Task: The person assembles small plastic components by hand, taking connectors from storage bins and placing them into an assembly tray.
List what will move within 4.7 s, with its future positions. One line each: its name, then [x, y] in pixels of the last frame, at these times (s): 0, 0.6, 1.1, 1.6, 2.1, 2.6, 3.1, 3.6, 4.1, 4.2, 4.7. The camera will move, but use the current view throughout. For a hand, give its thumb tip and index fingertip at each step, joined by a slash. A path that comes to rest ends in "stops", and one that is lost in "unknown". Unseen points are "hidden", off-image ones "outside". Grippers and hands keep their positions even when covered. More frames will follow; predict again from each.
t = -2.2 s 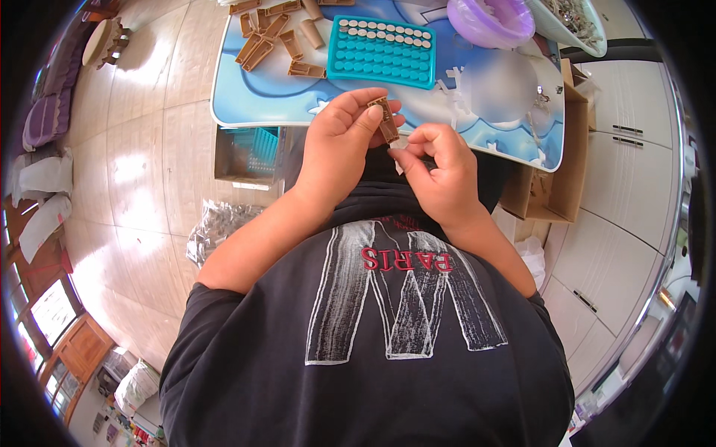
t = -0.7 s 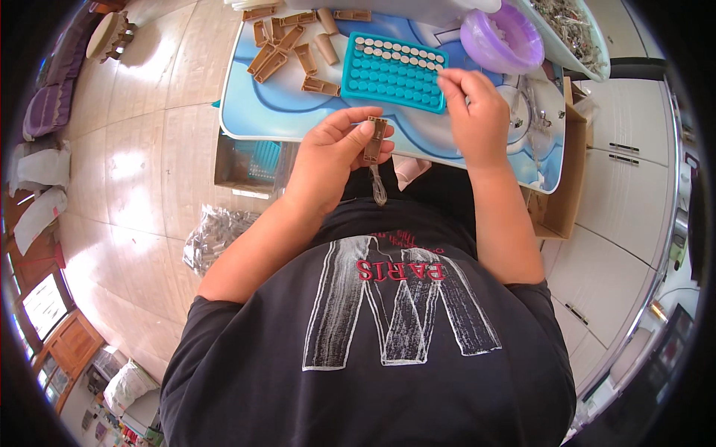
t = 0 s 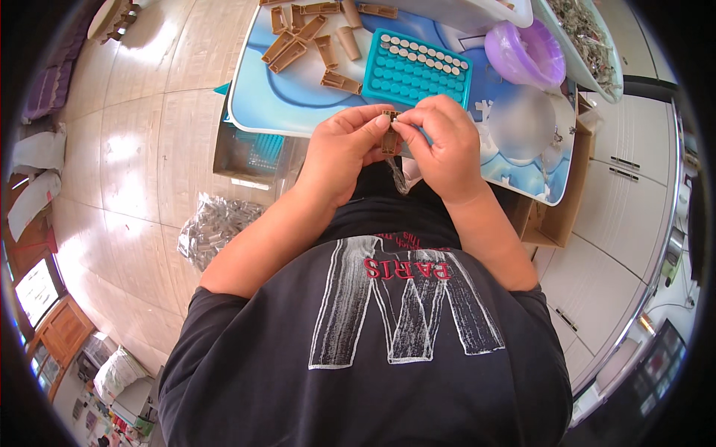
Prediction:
brown plastic shell half with LED wire: [392, 133] [390, 131] [391, 132] [390, 131] [390, 131] [378, 143] [361, 144] [331, 133] [330, 128] [332, 128] [409, 159]
brown plastic cover half: [326, 51] [326, 51] [326, 51] [326, 51] [326, 51] [326, 51] [326, 51] [326, 51] [331, 39] [343, 43] [435, 163]
silver button battery: [455, 70] [454, 70] [397, 117] [392, 120] [392, 120] hidden hidden hidden hidden hidden hidden
silver button battery: [446, 68] [446, 68] [446, 68] [443, 67] [400, 112] [379, 126] hidden hidden hidden hidden hidden
left hand: [381, 114]/[392, 112] [383, 113]/[393, 111] [382, 113]/[394, 111] [382, 113]/[394, 111] [382, 114]/[394, 111] [373, 123]/[388, 122] [355, 122]/[366, 119] [321, 112]/[340, 111] [319, 105]/[335, 104] [323, 103]/[340, 103] [412, 131]/[425, 141]
right hand: [400, 125]/[409, 122] [459, 73]/[464, 69] [407, 122]/[416, 117] [440, 80]/[445, 74] [411, 117]/[417, 110] [389, 129]/[393, 122] [370, 129]/[369, 121] [352, 97]/[351, 85] [341, 46]/[344, 29] [358, 48]/[355, 33] [427, 185]/[432, 142]

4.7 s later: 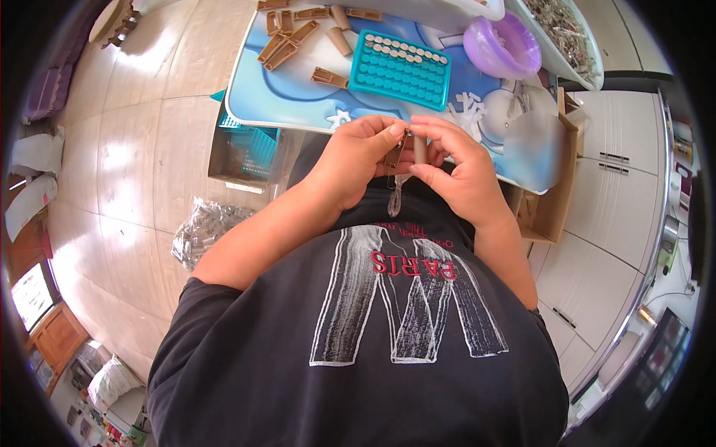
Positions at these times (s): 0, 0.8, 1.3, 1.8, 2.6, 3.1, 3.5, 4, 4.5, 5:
brown plastic shell half with LED wire: [396, 148] [413, 149] [430, 162] [448, 162] [409, 152] [409, 151] [406, 147] [405, 152] [410, 153] [411, 156]
brown plastic cover half: [421, 149] [424, 150] [434, 159] [451, 160] [412, 151] [413, 150] [409, 146] [407, 152] [412, 152] [415, 156]
small white plastic tab: hidden hidden hidden hidden hidden hidden [473, 122] [427, 147] [428, 142] [428, 150]
left hand: [398, 120]/[412, 130] [411, 124]/[433, 132] [435, 171]/[436, 137] [436, 167]/[431, 157] [412, 133]/[427, 133] [411, 129]/[425, 133] [405, 126]/[421, 130] [405, 129]/[420, 138] [411, 129]/[425, 141] [413, 132]/[429, 148]
right hand: [414, 171]/[417, 129] [412, 176]/[437, 125] [442, 163]/[443, 137] [468, 161]/[453, 146] [465, 154]/[470, 141] [456, 132]/[464, 132] [478, 126]/[481, 122] [433, 152]/[440, 139] [437, 154]/[440, 136] [432, 158]/[443, 150]

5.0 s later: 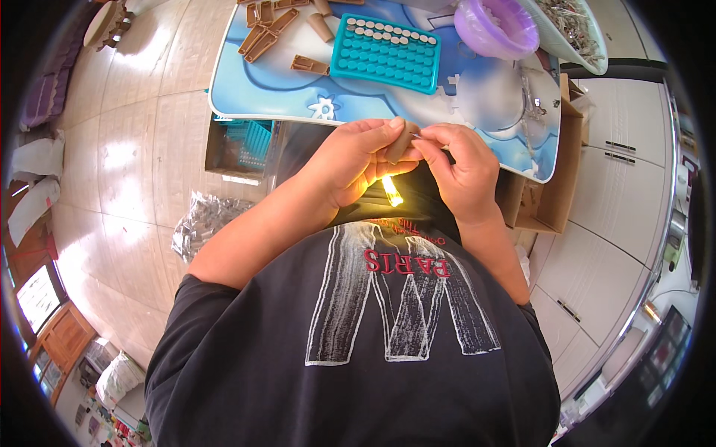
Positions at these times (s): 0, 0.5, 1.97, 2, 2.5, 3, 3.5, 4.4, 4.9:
brown plastic shell half with LED wire: [398, 142] [397, 142] [415, 168] [416, 170] [586, 190] hidden hidden hidden hidden
brown plastic cover half: [402, 142] [400, 142] [416, 165] [418, 167] [586, 190] hidden hidden hidden hidden
brown plastic shell half: [311, 65] [311, 65] [311, 65] [311, 65] [307, 68] [376, 184] hidden hidden hidden
bundled LED wire with switch: hidden hidden hidden hidden hidden hidden [547, 120] [538, 110] [530, 130]
left hand: [398, 116]/[417, 133] [395, 118]/[417, 133] [420, 133]/[429, 150] [422, 135]/[429, 154] [298, 72]/[301, 58] [374, 166]/[386, 168] [409, 194]/[426, 195] [534, 107]/[523, 100] [524, 102]/[521, 102]
right hand: [420, 144]/[431, 134] [421, 144]/[429, 137] [442, 156]/[435, 138] [446, 160]/[435, 141] [595, 200]/[591, 199] [563, 154]/[560, 157] [574, 116]/[569, 115] [555, 119]/[554, 118] [547, 122]/[549, 124]

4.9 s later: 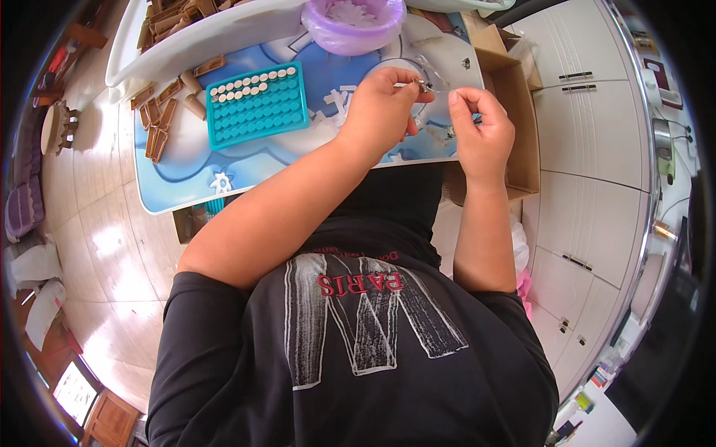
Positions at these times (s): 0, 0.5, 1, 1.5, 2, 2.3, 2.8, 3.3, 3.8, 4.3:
brown plastic shell half: hidden hidden hidden hidden hidden hidden [375, 149] [337, 163] [299, 178] [263, 195]
bundled LED wire with switch: [436, 112] [433, 129] [430, 132] [427, 133] [419, 136] [419, 137] [421, 151] [359, 191] [322, 218] [316, 241]
left hand: [418, 83]/[419, 84] [428, 93]/[424, 90] [432, 95]/[428, 90] [427, 91]/[426, 89] [426, 93]/[425, 90] [427, 92]/[427, 90] [400, 88]/[409, 96] [340, 130]/[348, 132] [313, 154]/[328, 153] [259, 149]/[286, 134]
right hand: [451, 94]/[456, 95] [441, 97]/[447, 97] [440, 100]/[446, 101] [442, 105]/[446, 103] [439, 101]/[442, 101] [444, 97]/[446, 98] [448, 75]/[453, 65] [361, 149]/[364, 143] [333, 148]/[339, 144] [326, 170]/[332, 166]

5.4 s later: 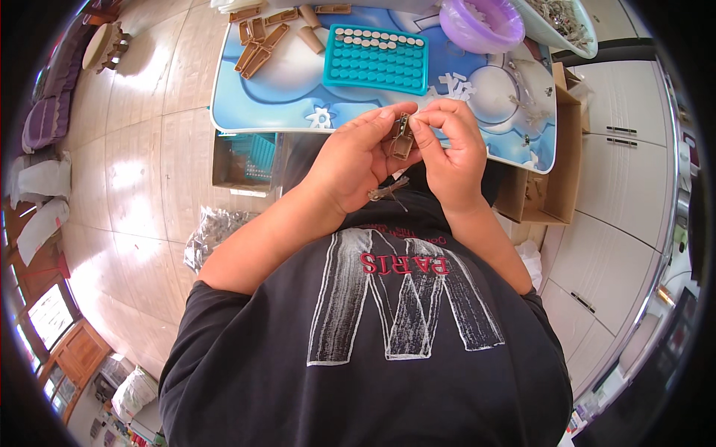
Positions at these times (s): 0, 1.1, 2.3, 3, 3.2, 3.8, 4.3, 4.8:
brown plastic shell half: [403, 137] [400, 151] [388, 126] [388, 124] [389, 125] [389, 127] [393, 140] [356, 113]
bundled LED wire with switch: [388, 190] [386, 189] [378, 177] [386, 178] [387, 180] [380, 174] [383, 178] [358, 151]
left hand: [385, 110]/[414, 108] [402, 122]/[414, 116] [383, 108]/[385, 101] [380, 105]/[385, 99] [379, 107]/[385, 99] [380, 109]/[388, 98] [388, 122]/[400, 115] [348, 100]/[356, 92]
right hand: [413, 123]/[422, 121] [414, 130]/[421, 124] [384, 159]/[403, 148] [399, 153]/[411, 146] [398, 154]/[403, 145] [393, 153]/[394, 138] [407, 126]/[410, 121] [403, 61]/[403, 54]

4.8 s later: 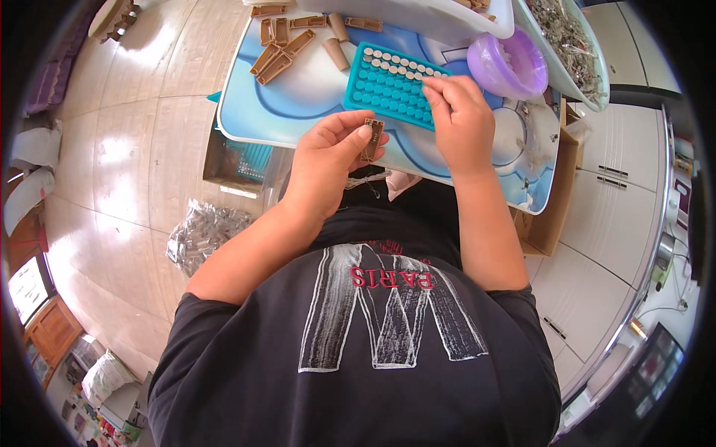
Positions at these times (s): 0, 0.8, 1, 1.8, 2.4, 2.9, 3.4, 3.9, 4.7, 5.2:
brown plastic shell half: [371, 140] [371, 127] [370, 127] [370, 128] [372, 126] [372, 130] [368, 135] [338, 135] [322, 136] [361, 153]
brown plastic cover half: [299, 44] [299, 44] [299, 44] [299, 44] [299, 44] [299, 44] [299, 44] [299, 44] [308, 37] [375, 127]
bundled LED wire with switch: [368, 179] [365, 168] [365, 170] [364, 170] [365, 168] [364, 170] [364, 170] [344, 177] [334, 175] [362, 195]
silver button battery: [420, 77] [371, 114] [371, 112] [372, 112] [373, 112] hidden hidden hidden hidden hidden
silver button battery: [411, 75] [411, 75] [408, 76] [372, 114] [375, 117] hidden hidden hidden hidden hidden
silver button battery: [402, 72] [402, 72] [402, 72] [402, 72] [404, 74] [373, 111] hidden hidden hidden hidden
left hand: [366, 125]/[374, 117] [365, 113]/[367, 106] [365, 112]/[368, 105] [364, 113]/[368, 106] [364, 112]/[370, 107] [365, 113]/[369, 107] [363, 111]/[366, 106] [331, 112]/[342, 109] [312, 112]/[326, 106] [356, 126]/[375, 119]
right hand: [426, 93]/[427, 86] [382, 125]/[388, 119] [404, 95]/[408, 89] [380, 124]/[384, 117] [410, 78]/[412, 72] [380, 118]/[390, 112] [375, 118]/[379, 113] [369, 43]/[365, 28] [324, 41]/[315, 31] [375, 145]/[379, 101]

